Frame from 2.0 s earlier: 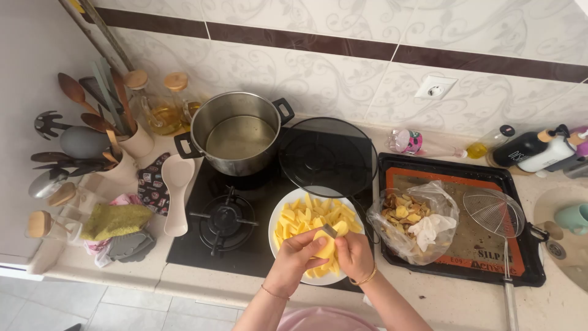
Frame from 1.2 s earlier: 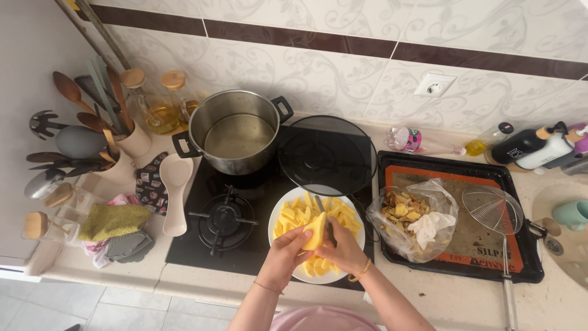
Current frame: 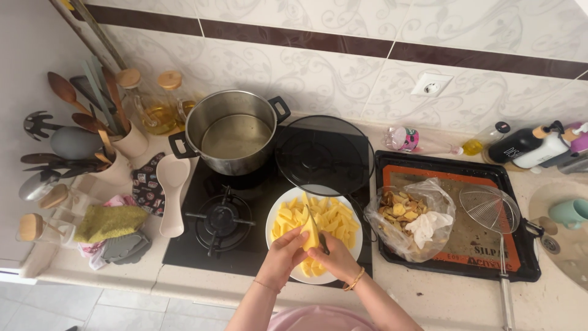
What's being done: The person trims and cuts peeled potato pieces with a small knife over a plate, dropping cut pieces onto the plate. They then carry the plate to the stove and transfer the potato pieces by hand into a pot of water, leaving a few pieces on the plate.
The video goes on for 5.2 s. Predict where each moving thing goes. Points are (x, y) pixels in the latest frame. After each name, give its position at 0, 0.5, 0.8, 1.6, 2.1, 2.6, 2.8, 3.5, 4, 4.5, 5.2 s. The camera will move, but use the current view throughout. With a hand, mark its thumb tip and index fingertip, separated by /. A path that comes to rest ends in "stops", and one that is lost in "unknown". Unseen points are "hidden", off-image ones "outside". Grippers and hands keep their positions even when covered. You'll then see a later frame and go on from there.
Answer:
small black-handled knife: (318, 230) (318, 231) (312, 235) (310, 238) (318, 232) (311, 231) (310, 231) (318, 232) (305, 230) (317, 223) (334, 212)
left hand: (303, 234)/(308, 229) (305, 234)/(312, 231) (304, 230)/(309, 225) (302, 233)/(308, 228) (305, 237)/(312, 232) (311, 235)/(306, 227) (309, 234)/(305, 226) (308, 238)/(311, 227) (308, 239)/(309, 233) (310, 238)/(310, 234) (304, 207)/(309, 203)
right hand: (307, 251)/(314, 244) (311, 247)/(312, 235) (315, 241)/(314, 254) (311, 245)/(315, 255) (307, 252)/(323, 252) (317, 243)/(311, 253) (317, 241)/(314, 261) (313, 244)/(325, 253) (314, 245)/(318, 256) (318, 240)/(325, 262) (331, 195)/(343, 221)

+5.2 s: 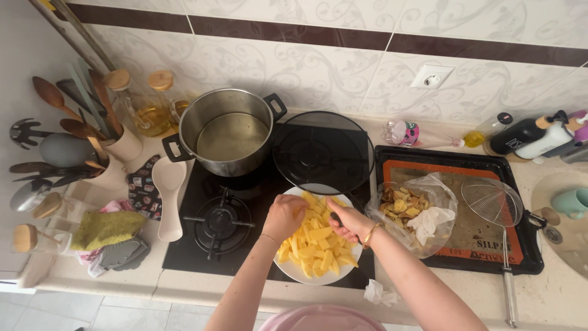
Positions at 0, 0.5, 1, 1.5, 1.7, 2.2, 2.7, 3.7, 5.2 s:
small black-handled knife: (332, 214) (333, 198) (331, 200) (336, 198) (335, 201) (337, 219) (358, 232) (418, 225) (389, 217)
peeled potato chunk: hidden (305, 216) (308, 215) (307, 208) (311, 213) (324, 230) (359, 230) (408, 232) (379, 225)
left hand: (302, 210)/(307, 205) (307, 221)/(307, 213) (311, 228)/(309, 211) (309, 219)/(308, 201) (314, 224)/(317, 199) (314, 227)/(326, 218) (351, 231)/(358, 220) (408, 241)/(405, 221) (364, 220)/(381, 222)
right hand: (329, 197)/(341, 223) (324, 212)/(332, 210) (324, 212)/(328, 212) (328, 210)/(331, 209) (324, 215)/(324, 207) (325, 246)/(340, 220) (361, 242)/(371, 247) (416, 239)/(421, 236) (375, 238)/(396, 217)

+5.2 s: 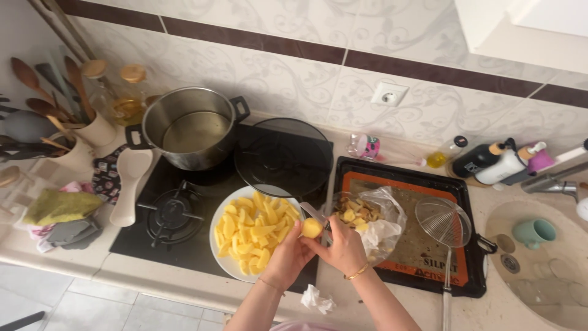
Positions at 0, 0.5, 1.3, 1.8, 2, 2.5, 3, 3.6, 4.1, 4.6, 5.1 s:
small black-handled knife: (321, 221) (264, 215) (266, 212) (266, 198) (257, 201) (250, 220) (256, 221) (259, 226) (261, 227) (254, 230) (281, 215)
peeled potato chunk: (311, 228) (260, 225) (244, 212) (237, 206) (239, 214) (253, 225) (253, 231) (257, 236) (258, 236) (251, 234) hidden
left hand: (297, 222)/(315, 226) (262, 225)/(268, 226) (247, 221)/(251, 208) (232, 203)/(240, 199) (232, 211)/(243, 208) (243, 222)/(252, 221) (244, 228)/(256, 226) (247, 233)/(259, 230) (248, 233)/(258, 230) (249, 232)/(253, 223) (241, 211)/(243, 205)
right hand: (304, 240)/(327, 222) (259, 237)/(279, 223) (248, 210)/(258, 214) (255, 206)/(273, 212) (241, 218)/(256, 211) (245, 231)/(257, 233) (245, 242)/(269, 242) (247, 246)/(270, 245) (250, 248)/(271, 248) (258, 238)/(267, 259) (286, 205)/(288, 234)

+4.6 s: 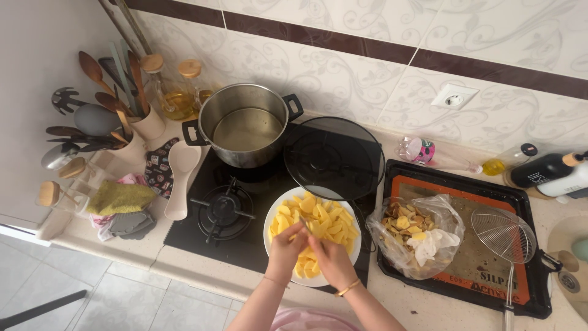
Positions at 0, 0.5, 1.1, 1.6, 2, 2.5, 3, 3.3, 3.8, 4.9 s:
small black-handled knife: (307, 230) (337, 218) (336, 214) (320, 216) (308, 227) (310, 224) (314, 222) (305, 230) (312, 223) (332, 212)
peeled potato chunk: hidden hidden (305, 201) (311, 225) (310, 228) (309, 231) (310, 232) (305, 225) (312, 231) hidden
left hand: (303, 232)/(306, 223) (295, 210)/(297, 204) (306, 205)/(302, 195) (305, 226)/(310, 217) (302, 229)/(310, 224) (302, 231)/(310, 226) (301, 230)/(311, 225) (299, 228)/(307, 220) (303, 231)/(309, 227) (295, 215)/(295, 208)
right hand: (312, 239)/(318, 260) (343, 208)/(343, 237) (341, 209)/(340, 235) (309, 239)/(321, 230) (308, 239)/(320, 243) (306, 241)/(321, 243) (304, 245)/(323, 243) (309, 237)/(319, 251) (307, 241)/(324, 246) (336, 211)/(335, 238)

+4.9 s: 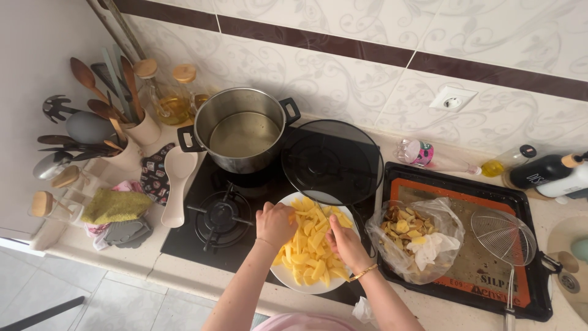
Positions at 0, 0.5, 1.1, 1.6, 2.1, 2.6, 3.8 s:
small black-handled knife: (330, 217) (321, 217) (318, 217) (324, 217) (321, 223) (342, 212) (366, 221)
small rounded peeled potato piece: hidden hidden hidden (302, 221) (311, 230) (325, 224) (357, 228)
left hand: (293, 221)/(293, 214) (295, 225)/(291, 213) (297, 222)/(292, 207) (298, 225)/(302, 212) (311, 239)/(311, 221) (314, 223)/(323, 220) (361, 234)/(361, 222)
right hand: (334, 216)/(334, 244) (330, 220)/(329, 245) (328, 219)/(327, 245) (313, 235)/(322, 230) (317, 236)/(325, 230) (349, 227)/(345, 242) (352, 242)/(376, 231)

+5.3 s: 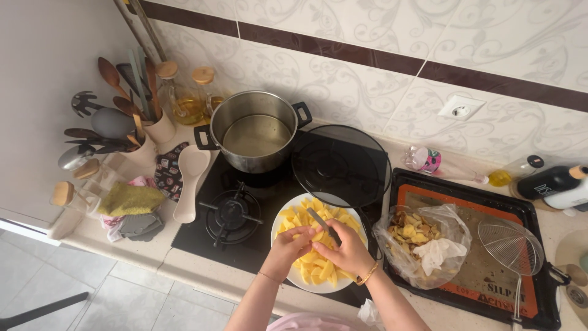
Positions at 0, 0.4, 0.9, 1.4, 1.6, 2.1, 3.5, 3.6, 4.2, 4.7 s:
right hand: (314, 245)/(319, 231) (312, 251)/(324, 234) (312, 246)/(327, 230) (309, 250)/(328, 236) (311, 249)/(327, 236) (312, 251)/(332, 249) (318, 252)/(331, 238) (318, 252)/(332, 240) (317, 251)/(334, 239) (315, 251)/(334, 249)

